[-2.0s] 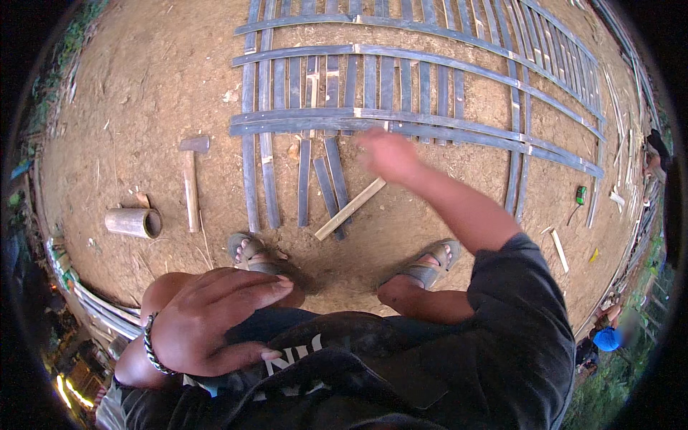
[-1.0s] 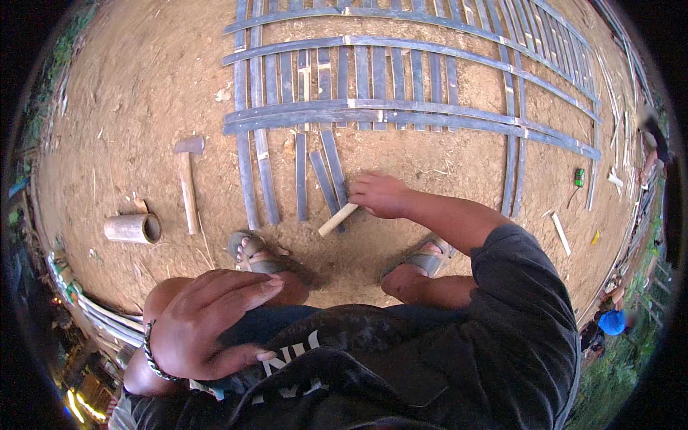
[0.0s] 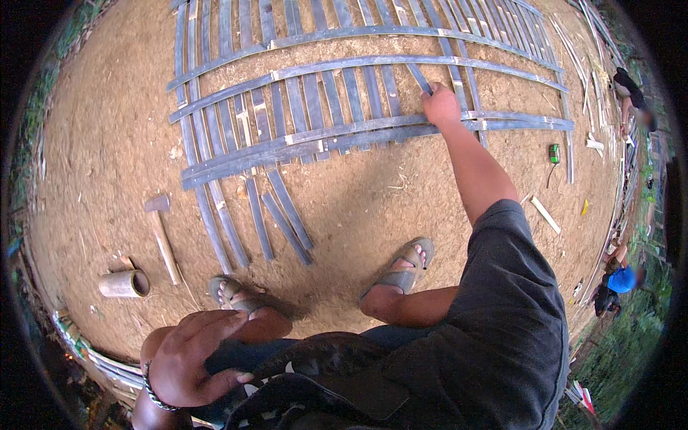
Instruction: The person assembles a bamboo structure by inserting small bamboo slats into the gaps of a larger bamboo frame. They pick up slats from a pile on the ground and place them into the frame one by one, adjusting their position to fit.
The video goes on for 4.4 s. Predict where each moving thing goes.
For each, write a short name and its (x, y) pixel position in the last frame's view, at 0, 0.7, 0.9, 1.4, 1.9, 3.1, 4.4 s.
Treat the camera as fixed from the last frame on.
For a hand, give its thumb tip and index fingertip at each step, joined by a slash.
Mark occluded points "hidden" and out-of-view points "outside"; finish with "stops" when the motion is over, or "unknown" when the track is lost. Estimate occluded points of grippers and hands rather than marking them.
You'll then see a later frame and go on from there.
short bamboo slat with pale underside: (423, 83) (412, 79) (412, 74) (409, 88) stops
short dark bamboo slat: (289, 210) (289, 210) (289, 210) (289, 210) (289, 210) (289, 210) (429, 85)
left hand: (250, 380)/(239, 319) (253, 382)/(241, 321) (252, 383)/(241, 322) (248, 381)/(237, 319) (247, 387)/(232, 324) (229, 396)/(219, 339) (242, 370)/(236, 312)
right hand: (423, 94)/(431, 88) (409, 87)/(422, 81) (406, 84)/(418, 76) (409, 97)/(423, 83) (415, 102)/(421, 95) (299, 206)/(288, 193) (428, 101)/(431, 87)

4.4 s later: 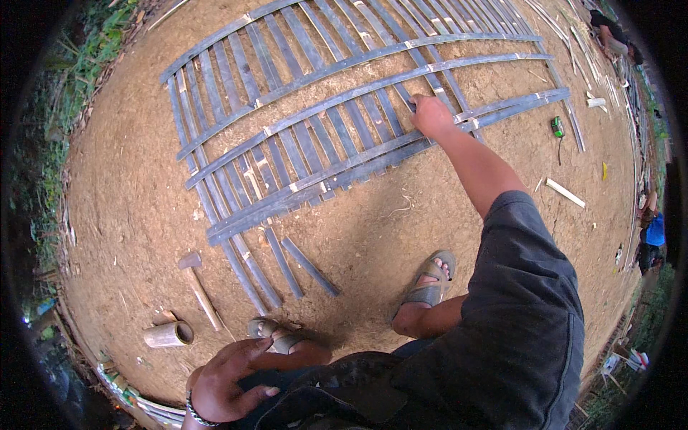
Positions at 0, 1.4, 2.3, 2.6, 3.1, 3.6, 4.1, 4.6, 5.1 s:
short dark bamboo slat: (311, 267) (311, 267) (311, 267) (311, 267) (307, 265) (306, 261) (316, 251) (316, 251) (347, 227)
left hand: (272, 393)/(263, 344) (272, 403)/(257, 354) (272, 406)/(255, 360) (271, 409)/(254, 362) (269, 407)/(253, 360) (267, 409)/(253, 362) (269, 399)/(257, 354) (277, 391)/(266, 344) (272, 389)/(266, 341)
right hand: (416, 116)/(415, 101) (415, 119)/(421, 112) (413, 120)/(423, 111) (406, 116)/(414, 104) (319, 277)/(315, 271) (326, 280)/(317, 275) (343, 271)/(331, 264) (339, 267)/(332, 257) (381, 241)/(367, 225)

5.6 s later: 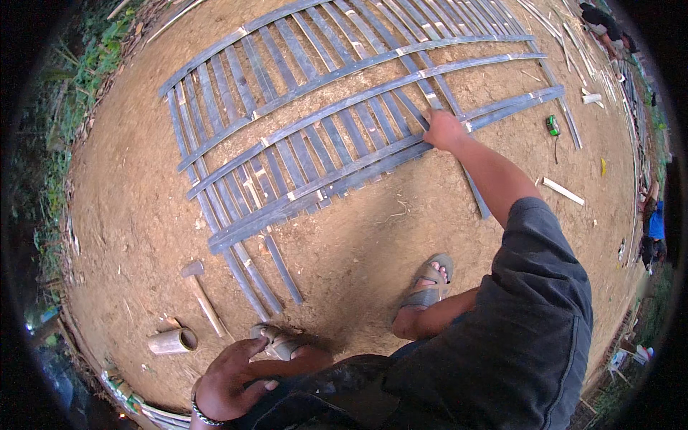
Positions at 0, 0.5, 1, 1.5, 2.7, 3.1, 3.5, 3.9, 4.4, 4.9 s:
short dark bamboo slat: (423, 119) (411, 108) stops
short dark bamboo slat: (283, 269) (283, 269) (283, 269) (283, 269) (310, 252) (434, 127) (417, 97) (410, 94) (416, 101) (412, 103)
left hand: (274, 388)/(260, 345) (279, 399)/(264, 353) (274, 401)/(259, 354) (275, 403)/(260, 355) (268, 403)/(256, 356) (270, 389)/(258, 343) (276, 386)/(265, 337) (278, 391)/(268, 339) stops
right hand: (428, 133)/(432, 121) (416, 116)/(423, 103) (417, 123)/(423, 109) (422, 123)/(426, 108) (339, 259)/(335, 251) (456, 151)/(452, 135) (430, 118)/(429, 101) (426, 111)/(428, 99) (429, 109)/(432, 108) (419, 104)/(426, 99)

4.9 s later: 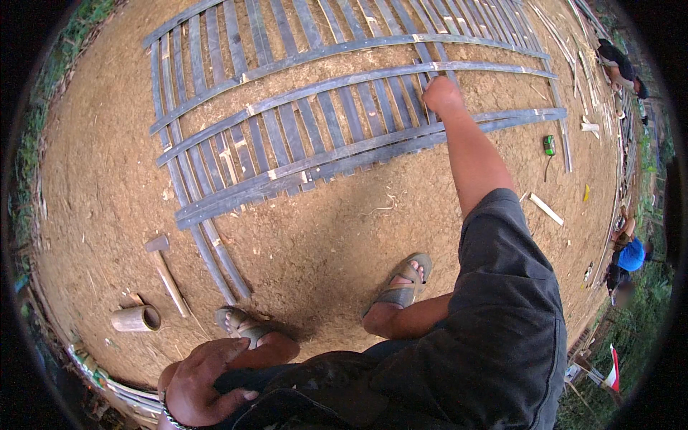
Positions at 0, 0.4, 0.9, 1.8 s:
short dark bamboo slat: (428, 96) (432, 100) (426, 97) (258, 168)
left hand: (254, 399)/(240, 346) (253, 402)/(240, 348) (259, 400)/(241, 343) (164, 366)/(148, 319)
right hand: (425, 95)/(432, 92) (433, 111)/(438, 105) (427, 105)/(435, 102) (298, 227)/(297, 219)

